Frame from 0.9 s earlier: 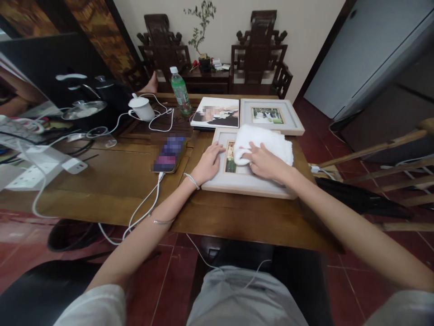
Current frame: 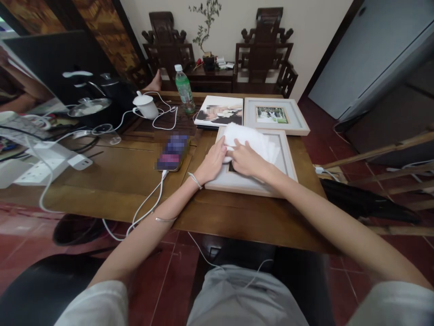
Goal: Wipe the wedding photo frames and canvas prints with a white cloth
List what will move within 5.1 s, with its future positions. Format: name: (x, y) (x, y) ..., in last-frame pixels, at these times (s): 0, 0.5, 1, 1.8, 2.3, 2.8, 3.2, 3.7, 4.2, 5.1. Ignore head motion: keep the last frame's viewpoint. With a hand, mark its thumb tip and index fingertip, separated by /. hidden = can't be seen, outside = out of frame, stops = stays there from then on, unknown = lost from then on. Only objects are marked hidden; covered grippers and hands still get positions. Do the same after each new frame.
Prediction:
white cloth: (250, 145) (285, 171) (252, 171) (290, 139) (301, 191) (276, 130) (254, 128) (302, 163) (277, 121) (272, 149)
left hand: (225, 146)/(227, 136) (230, 151)/(229, 142) (223, 152)/(229, 146) (221, 156)/(229, 148) (217, 160)/(230, 148) (218, 161)/(234, 152) (218, 161)/(234, 159) (218, 160)/(234, 153) (222, 156)/(233, 152) (220, 159)/(231, 150)
right hand: (236, 159)/(226, 156) (276, 186)/(265, 190) (242, 190)/(231, 189) (283, 150)/(274, 151) (291, 200)/(275, 197) (264, 140)/(256, 133) (241, 138)/(235, 140) (288, 170)/(281, 174) (274, 141)/(257, 136) (267, 166)/(248, 157)

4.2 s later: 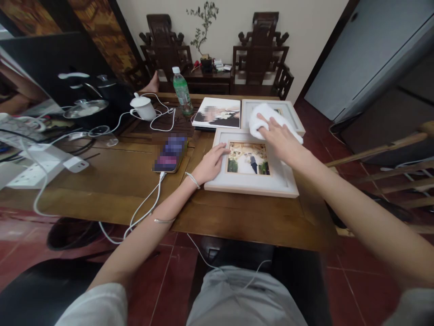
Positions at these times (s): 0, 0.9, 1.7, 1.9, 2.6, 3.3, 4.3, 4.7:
white cloth: (273, 123) (269, 151) (248, 165) (248, 142) (284, 170) (287, 165) (258, 134) (252, 154)
left hand: (220, 158)/(231, 154) (218, 160)/(229, 151) (223, 147)/(228, 141) (227, 153)/(227, 142) (217, 157)/(227, 148) (216, 161)/(229, 151) (228, 155)/(228, 146) (225, 151)/(226, 145)
right hand: (271, 143)/(254, 137) (265, 167)/(246, 159) (238, 183)/(225, 182) (234, 155)/(225, 150) (286, 185)/(268, 185) (282, 180)/(268, 179) (247, 149)/(236, 145) (247, 169)/(231, 168)

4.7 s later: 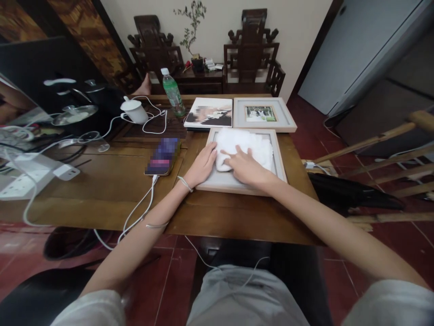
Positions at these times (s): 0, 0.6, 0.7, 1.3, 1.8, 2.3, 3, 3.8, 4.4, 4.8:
white cloth: (244, 151) (274, 145) (272, 136) (256, 180) (266, 128) (261, 180) (260, 137) (240, 139) (286, 143) (259, 171)
left hand: (217, 150)/(219, 144) (214, 158)/(220, 150) (212, 158)/(220, 150) (209, 161)/(221, 151) (209, 160)/(221, 151) (210, 160)/(221, 150) (211, 160)/(221, 150) (218, 152)/(217, 139) (210, 162)/(219, 145) (209, 162)/(220, 147)
right hand: (239, 166)/(224, 167) (267, 157)/(257, 154) (266, 149)/(256, 145) (261, 200)/(239, 203) (260, 143)/(249, 137) (265, 200)/(243, 204) (254, 155)/(240, 151) (227, 153)/(217, 148) (278, 156)/(267, 154) (259, 192)/(238, 188)

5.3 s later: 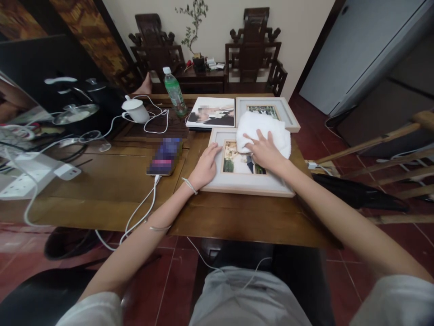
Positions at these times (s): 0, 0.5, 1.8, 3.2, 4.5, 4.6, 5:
white cloth: (263, 136) (254, 176) (264, 143) (243, 138) (277, 170) (270, 174) (259, 141)
left hand: (211, 162)/(223, 148) (214, 161)/(222, 148) (215, 161)/(224, 150) (217, 148)/(218, 140) (222, 158)/(223, 149) stops
right hand: (256, 152)/(245, 148) (250, 198)/(230, 192) (246, 154)/(238, 148) (226, 152)/(219, 149) (258, 184)/(250, 184) (251, 191)/(243, 188) (245, 150)/(234, 142)

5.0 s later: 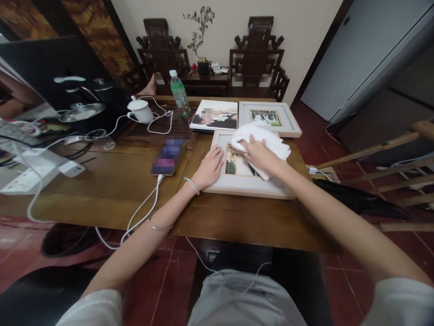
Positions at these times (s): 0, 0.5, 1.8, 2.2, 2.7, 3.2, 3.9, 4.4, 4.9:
white cloth: (261, 144) (253, 132) (269, 146) (263, 180) (268, 134) (258, 183) (258, 160) (245, 152) (250, 168)
left hand: (222, 161)/(225, 153) (217, 162)/(226, 152) (214, 164)/(226, 153) (215, 164)/(226, 152) (214, 164)/(225, 153) (215, 164)/(225, 152) (220, 159)/(227, 153) (220, 149)/(223, 142) (222, 154)/(224, 146)
right hand: (247, 152)/(237, 144) (244, 141)/(236, 142) (266, 161)/(249, 158) (266, 201)/(240, 194) (263, 152)/(247, 145) (259, 202)/(232, 198) (252, 177)/(232, 173) (235, 170)/(220, 166) (249, 187)/(227, 186)

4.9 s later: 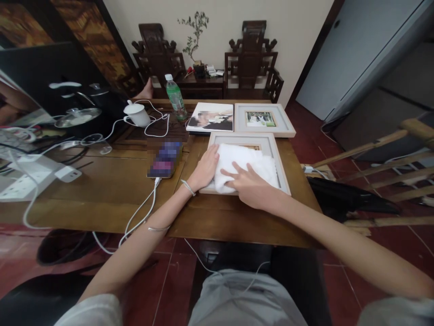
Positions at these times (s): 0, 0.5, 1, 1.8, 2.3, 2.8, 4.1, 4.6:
white cloth: (245, 168) (281, 174) (281, 177) (252, 135) (272, 134) (280, 178) (256, 172) (258, 144)
left hand: (218, 155)/(220, 147) (216, 160)/(222, 154) (217, 162)/(221, 155) (216, 162)/(222, 154) (211, 165)/(221, 155) stops
right hand: (244, 187)/(223, 186) (267, 188)/(254, 190) (269, 195)/(254, 190) (240, 148)/(232, 143) (261, 145)/(255, 141) (266, 196)/(254, 194) (257, 191)/(233, 183) (256, 159)/(238, 156)

